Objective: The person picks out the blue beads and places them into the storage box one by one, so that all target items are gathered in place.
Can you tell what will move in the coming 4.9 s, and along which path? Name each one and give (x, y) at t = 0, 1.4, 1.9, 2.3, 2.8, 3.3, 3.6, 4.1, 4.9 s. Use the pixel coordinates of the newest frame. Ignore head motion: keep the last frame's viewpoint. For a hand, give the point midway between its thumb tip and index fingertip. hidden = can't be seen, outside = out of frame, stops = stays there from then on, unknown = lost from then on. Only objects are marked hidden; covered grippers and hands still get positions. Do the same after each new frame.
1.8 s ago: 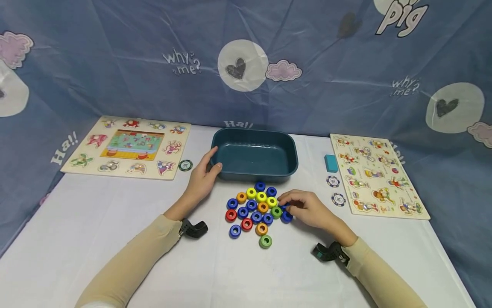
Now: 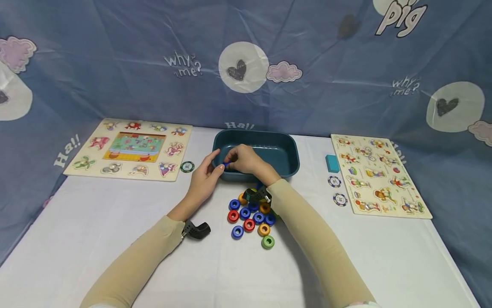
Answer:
blue ring bead: hidden (287, 218) (289, 218) (292, 213) (254, 159) (233, 153) (231, 158) stops
right hand: (220, 165) (280, 217) (282, 224) (286, 216) (247, 163) (226, 153) (226, 158) (227, 157) (227, 204)

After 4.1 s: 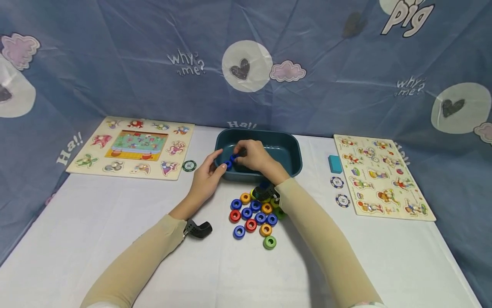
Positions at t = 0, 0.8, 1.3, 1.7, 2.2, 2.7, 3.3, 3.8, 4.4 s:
blue ring bead: (236, 204) (235, 205) (235, 205) (233, 201) (235, 157) (239, 169) stops
right hand: (229, 157) (229, 204) (232, 206) (229, 202) (230, 157) (237, 164) (236, 161) (227, 211) (235, 236)

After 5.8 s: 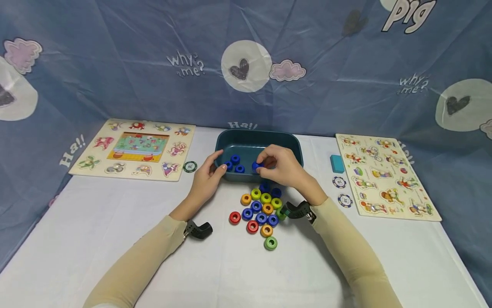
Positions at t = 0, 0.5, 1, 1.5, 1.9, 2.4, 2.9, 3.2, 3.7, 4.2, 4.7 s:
blue ring bead: (247, 214) (247, 214) (247, 214) (247, 214) (247, 214) (247, 214) (247, 214) (247, 216) (245, 218) (245, 218) (241, 231)
right hand: (253, 168) (253, 163) (253, 167) (253, 168) (252, 167) (254, 159) (242, 203) (241, 218) (239, 217) (245, 179) (235, 234)

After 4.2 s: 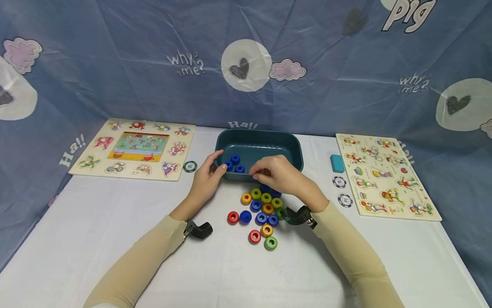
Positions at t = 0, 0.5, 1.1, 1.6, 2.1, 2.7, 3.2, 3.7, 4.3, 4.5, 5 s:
blue ring bead: (245, 217) (241, 231) (262, 163) (254, 169) stops
blue ring bead: (276, 193) (276, 193) (276, 193) (276, 193) (276, 193) (275, 192) (282, 198) (277, 165) (265, 160) (262, 164) (261, 168)
right hand: (245, 179) (235, 234) (252, 168) (251, 166) (256, 162) (273, 197) (279, 201) (272, 168) (259, 162) (258, 164) (259, 167)

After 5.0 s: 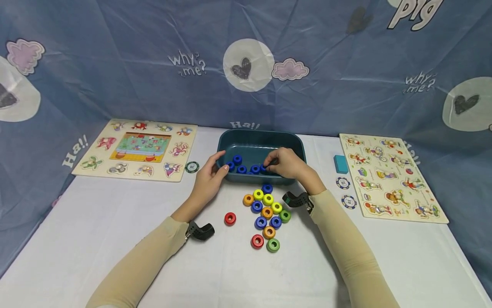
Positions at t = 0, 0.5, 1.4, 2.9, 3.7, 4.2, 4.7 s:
blue ring bead: (267, 188) (267, 188) (267, 188) (275, 195) (264, 161) (261, 165) (261, 165)
right hand: (261, 168) (259, 168) (263, 179) (270, 199) (258, 162) stops

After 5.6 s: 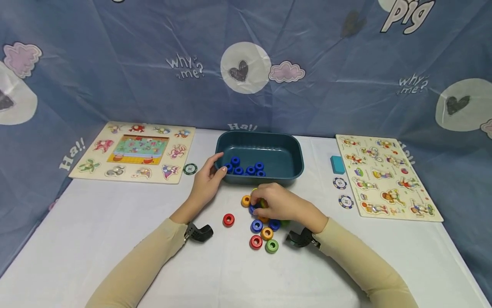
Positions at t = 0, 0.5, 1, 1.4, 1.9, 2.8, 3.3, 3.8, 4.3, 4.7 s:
blue ring bead: (254, 209) (253, 210) (258, 170) (265, 164) (265, 169) stops
blue ring bead: (257, 226) (257, 226) (257, 226) (257, 226) (257, 226) (257, 226) (257, 226) (256, 226) (254, 231) (252, 213)
right hand: (248, 209) (246, 211) (253, 173) (260, 164) (262, 168) (262, 165) (247, 187) (251, 229) (250, 231) (248, 214)

